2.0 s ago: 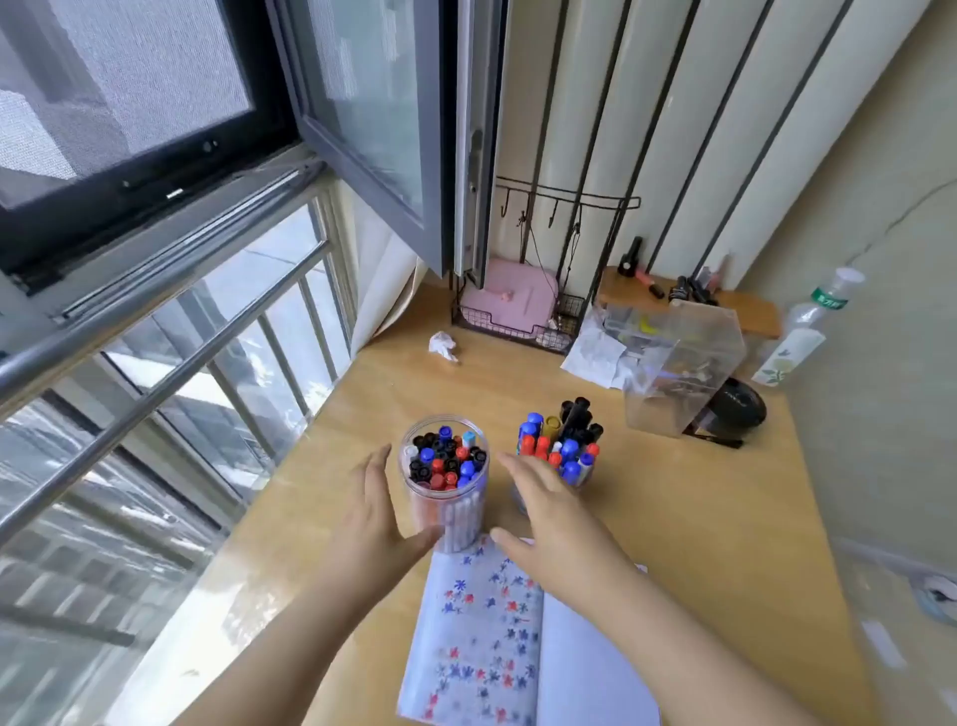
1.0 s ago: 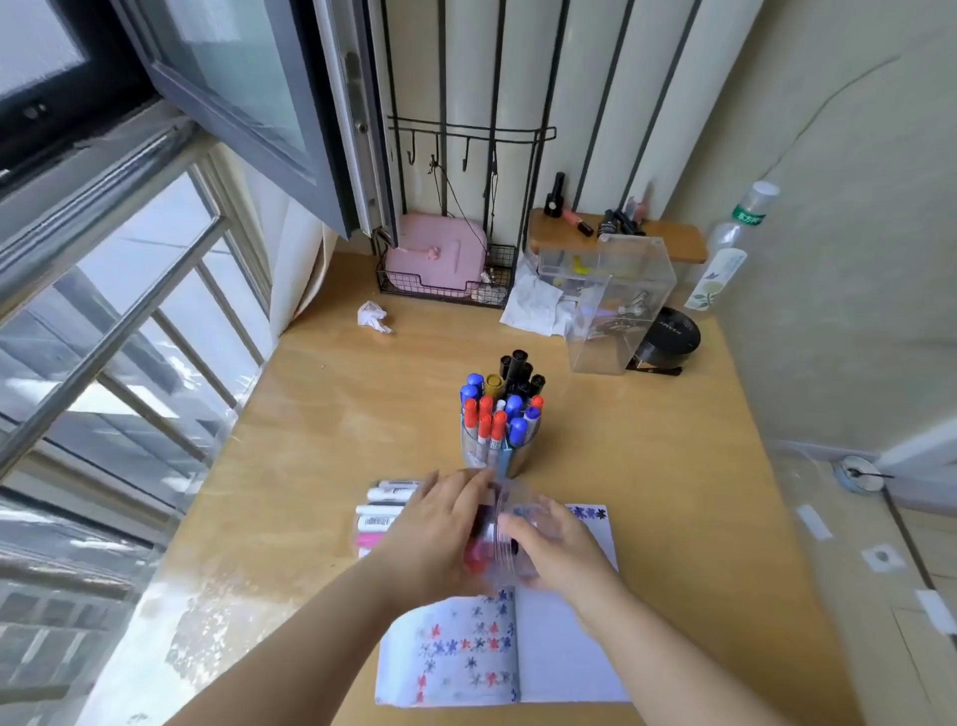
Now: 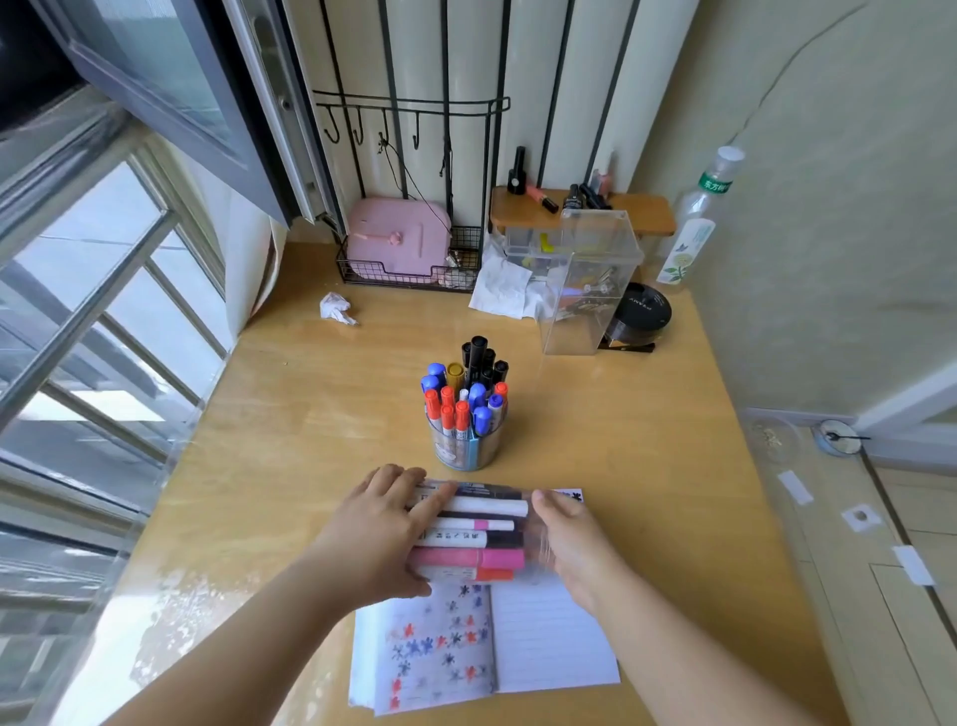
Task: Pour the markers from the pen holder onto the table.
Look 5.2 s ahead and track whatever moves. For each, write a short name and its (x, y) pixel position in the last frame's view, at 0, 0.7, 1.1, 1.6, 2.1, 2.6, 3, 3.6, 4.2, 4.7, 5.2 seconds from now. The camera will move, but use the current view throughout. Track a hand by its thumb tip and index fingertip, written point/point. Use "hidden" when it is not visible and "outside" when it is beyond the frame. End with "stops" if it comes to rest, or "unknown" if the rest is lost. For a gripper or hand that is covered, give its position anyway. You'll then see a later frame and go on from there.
clear plastic jar: (471, 531) (447, 538) (404, 512) (435, 515) (439, 519) (436, 521) (410, 504) (393, 502) (381, 512) (383, 492) (431, 486)
blue cartoon pen holder: (465, 431) (465, 431) (465, 431) (465, 431) (465, 431) (465, 431) (465, 431) (465, 431) (450, 411) (447, 403) (447, 403)
white marker with black cap: hidden hidden hidden hidden hidden hidden (509, 484) (489, 492) (489, 492) (489, 492) hidden
bunch of assorted markers with a pink one: (468, 533) (444, 539) (398, 514) (430, 517) (435, 521) (431, 523) (399, 505) (384, 504) (373, 514) (381, 492) (427, 487)
bunch of red, blue and black markers: (465, 389) (465, 389) (465, 389) (465, 389) (465, 389) (465, 389) (465, 389) (465, 389) (453, 375) (448, 365) (448, 365)
left hand: (413, 626)/(439, 492) (418, 596)/(432, 477) (363, 599)/(369, 478) (362, 587)/(391, 472) (391, 608)/(404, 486) (392, 599)/(402, 480) (362, 593)/(368, 472) (344, 592)/(349, 473) (339, 606)/(335, 493) (334, 554)/(346, 452) (417, 510)/(394, 427)
right hand: (530, 495)/(508, 502) (525, 540)/(514, 532) (581, 481)/(572, 477) (502, 481)/(482, 475) (483, 515)/(476, 494) (459, 520)/(466, 481) (548, 483)/(540, 476) (490, 472)/(540, 415) (431, 431)/(468, 369) (465, 439)/(481, 440) (484, 470)/(470, 458)

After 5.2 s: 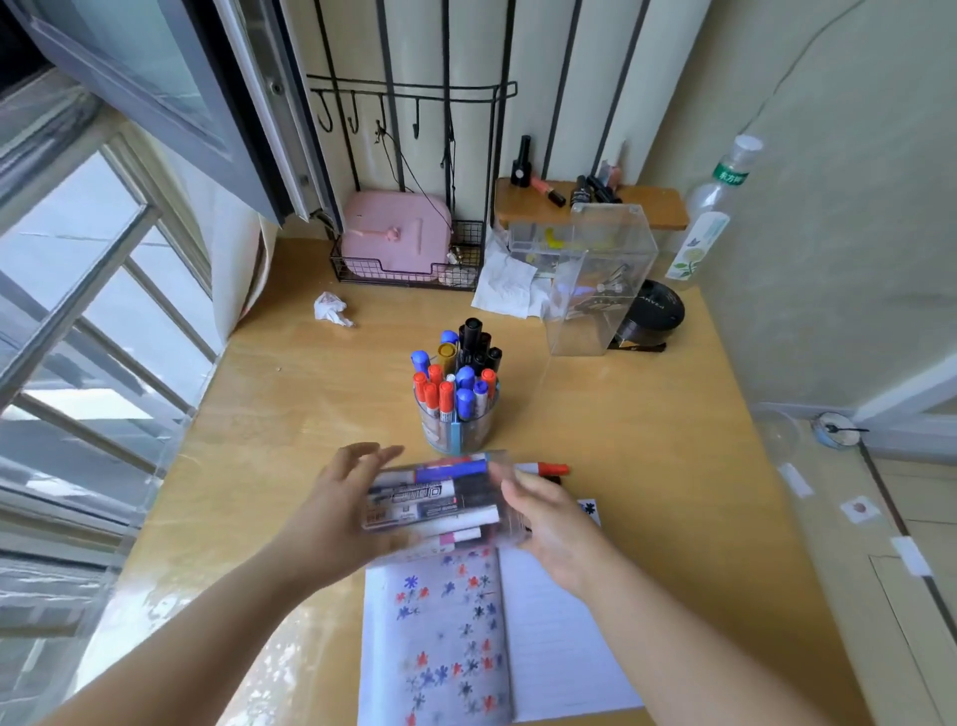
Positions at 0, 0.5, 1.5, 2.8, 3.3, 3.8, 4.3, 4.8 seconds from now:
clear plastic jar: (441, 503) (437, 526) (413, 496) (315, 492) (308, 516) (274, 540) (251, 574) (276, 563)
bunch of assorted markers with a pink one: (437, 504) (429, 529) (433, 495) (461, 489) (462, 496) (456, 506) (461, 512) (476, 511)
left hand: (429, 533)/(400, 441) (377, 494)/(389, 499) (386, 527)/(350, 428) (272, 504)/(244, 416) (260, 525)/(227, 439) (208, 556)/(182, 462) (182, 586)/(151, 490) (197, 573)/(179, 487)
right hand: (497, 484)/(481, 471) (509, 475)/(500, 460) (528, 489)/(517, 470) (493, 511)/(492, 435) (501, 516)/(515, 450) (460, 545)/(448, 471) (405, 539)/(399, 479) (480, 554)/(481, 502)

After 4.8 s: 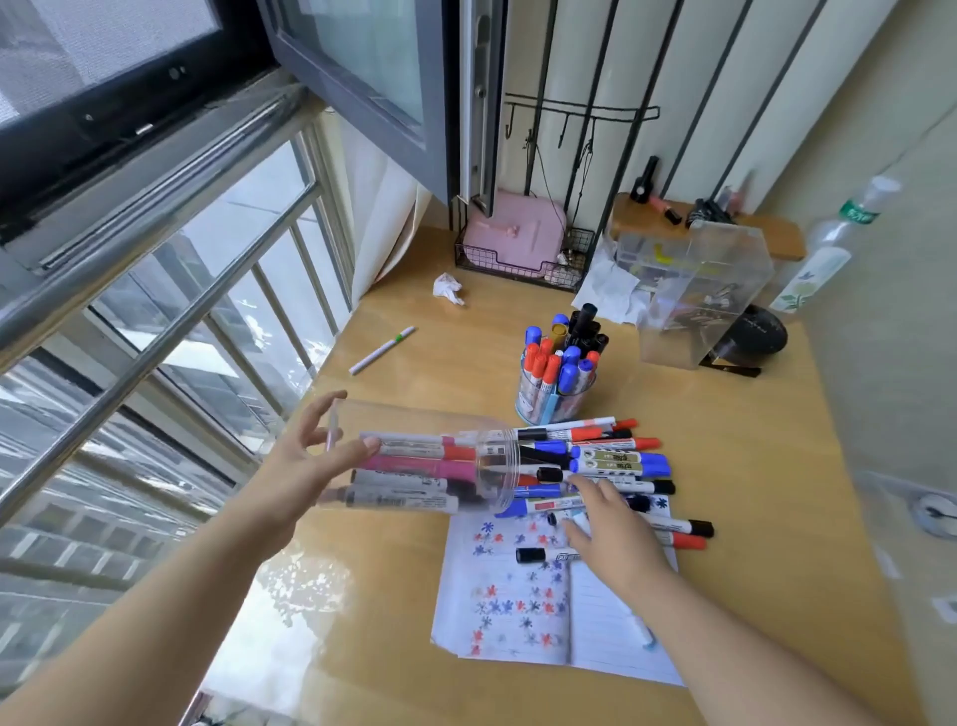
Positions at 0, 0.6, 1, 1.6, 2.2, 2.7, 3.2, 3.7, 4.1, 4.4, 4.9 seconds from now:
clear plastic jar: (419, 458) (454, 465) (469, 465) (479, 466) (497, 454) (560, 458) (561, 462) (560, 454) (539, 427) (508, 424) (496, 440)
bunch of assorted markers with a pink one: (561, 476) (576, 480) (576, 477) (583, 480) (594, 470) hidden hidden hidden (584, 458) (588, 457) (602, 462)
left hand: (374, 443)/(355, 387) (416, 449)/(396, 401) (432, 449)/(410, 402) (438, 449)/(419, 402) (461, 441)/(436, 388) (536, 459)/(481, 369) (536, 469)/(496, 390) (526, 472)/(505, 386) (491, 443)/(471, 366) (468, 439)/(447, 361) (453, 455)/(433, 375)
right hand: (560, 513)/(565, 471) (603, 565)/(591, 518) (626, 515)/(573, 446) (589, 527)/(593, 512) (608, 495)/(610, 502) (635, 433)/(608, 423) (627, 437)/(597, 443) (598, 449)/(586, 448) (628, 472)/(623, 453) (627, 465)/(643, 452) (619, 509)/(637, 472)

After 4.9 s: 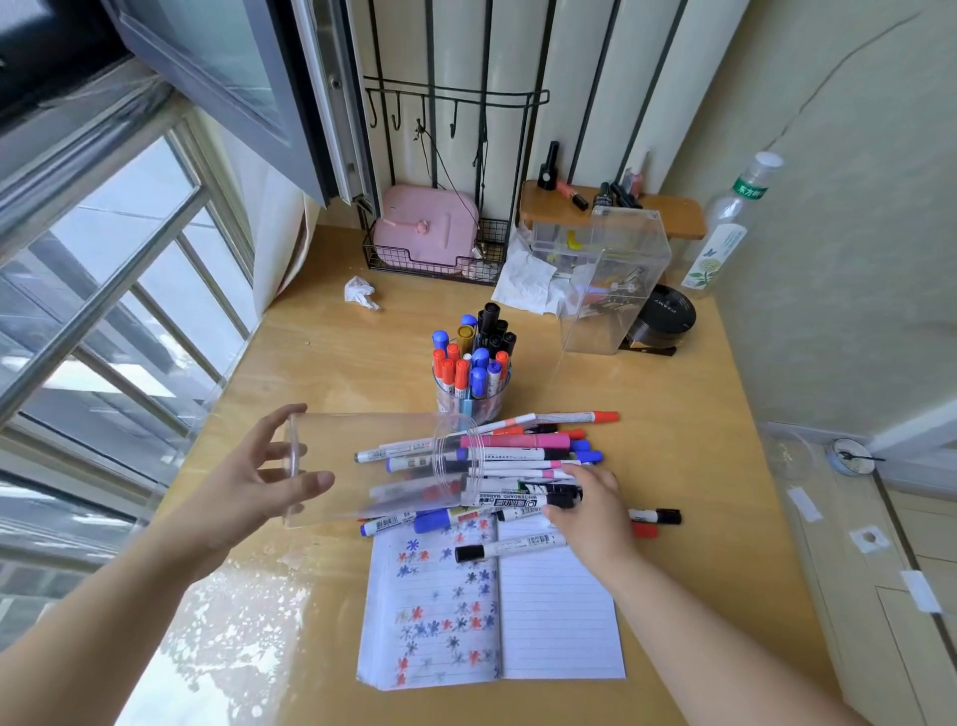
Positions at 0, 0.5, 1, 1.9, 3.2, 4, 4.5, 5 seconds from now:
clear plastic jar: (381, 469) (369, 485) (379, 501) (363, 364) (373, 367) stops
blue cartoon pen holder: (471, 388) (471, 388) (471, 388) (471, 388) (480, 384) (482, 456) (466, 487) (461, 480)
bunch of red, blue and black markers: (473, 352) (473, 352) (473, 352) (473, 352) (502, 351) (520, 432) (508, 477) (500, 470)
left hand: (330, 493)/(319, 399) (310, 505)/(301, 424) (326, 589)/(332, 495) (395, 406)/(339, 353) (433, 459)/(423, 423) (451, 429)/(472, 435) (463, 453)/(441, 437) (460, 444)/(435, 435)
right hand: (543, 508)/(560, 467) (546, 513)/(570, 464) (479, 490)/(474, 493) (490, 447)/(484, 399) (502, 367)/(533, 329) (545, 404)/(535, 400) (521, 457)/(523, 467) (522, 457)/(523, 457)

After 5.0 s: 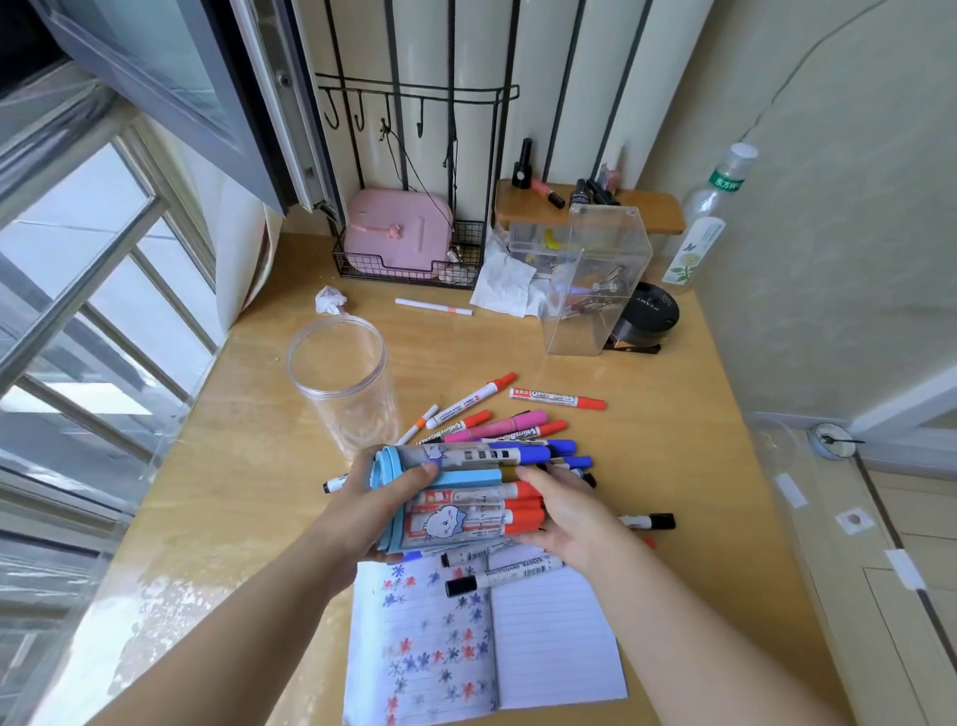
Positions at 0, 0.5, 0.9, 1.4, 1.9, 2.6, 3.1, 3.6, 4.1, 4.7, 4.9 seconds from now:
blue cartoon pen holder: (446, 500) (412, 497) (396, 496) (389, 498) (366, 496) (367, 492) (372, 500) (368, 500) (367, 504) (394, 519) (426, 525)
bunch of red, blue and black markers: (486, 488) (481, 484) (485, 486) (507, 478) (501, 477) (510, 480) (531, 489) stops
left hand: (441, 465)/(415, 455) (403, 457)/(385, 462) (394, 455)/(373, 456) (387, 454)/(363, 459) (357, 451)/(342, 457) (360, 448)/(342, 451) (363, 454)/(345, 457) (357, 457)/(341, 460) (364, 460)/(342, 461) (382, 489)/(380, 472) (414, 498)/(414, 479)
right hand: (508, 471)/(510, 471) (517, 471)/(524, 455) (521, 488)/(519, 461) (504, 514)/(500, 456) (499, 502)/(502, 452) (500, 510)/(489, 462) (522, 635)/(494, 569) (521, 552)/(504, 517) (516, 556)/(511, 492) (528, 480)/(545, 441) (503, 465)/(509, 460)

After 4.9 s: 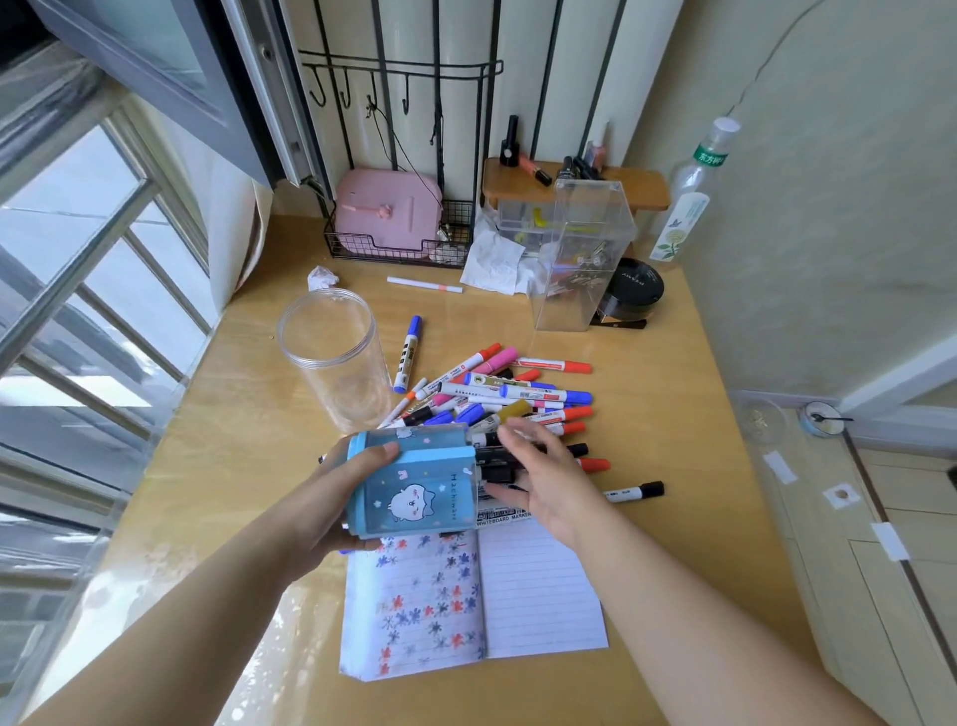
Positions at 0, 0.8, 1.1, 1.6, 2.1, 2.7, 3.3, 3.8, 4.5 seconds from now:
blue cartoon pen holder: (413, 482) (419, 474) (414, 462) (384, 468) (398, 478) (412, 471) (369, 471) (390, 478) (381, 475)
black marker: hidden hidden hidden hidden (492, 449) (509, 436) (515, 448) (560, 452) hidden
left hand: (400, 455)/(402, 443) (406, 435)/(405, 441) (396, 425)/(400, 438) (369, 431)/(373, 447) (381, 442)/(387, 457) (395, 433)/(401, 455) (353, 436)/(369, 454) (370, 443)/(386, 460) (355, 447)/(377, 453)
right hand: (487, 429)/(495, 426) (499, 445)/(505, 442) (509, 430)/(507, 425) (533, 448)/(548, 441) (481, 435)/(484, 428) (504, 434)/(511, 427) (537, 437)/(551, 430) (476, 441)/(475, 438) (535, 439)/(564, 410)

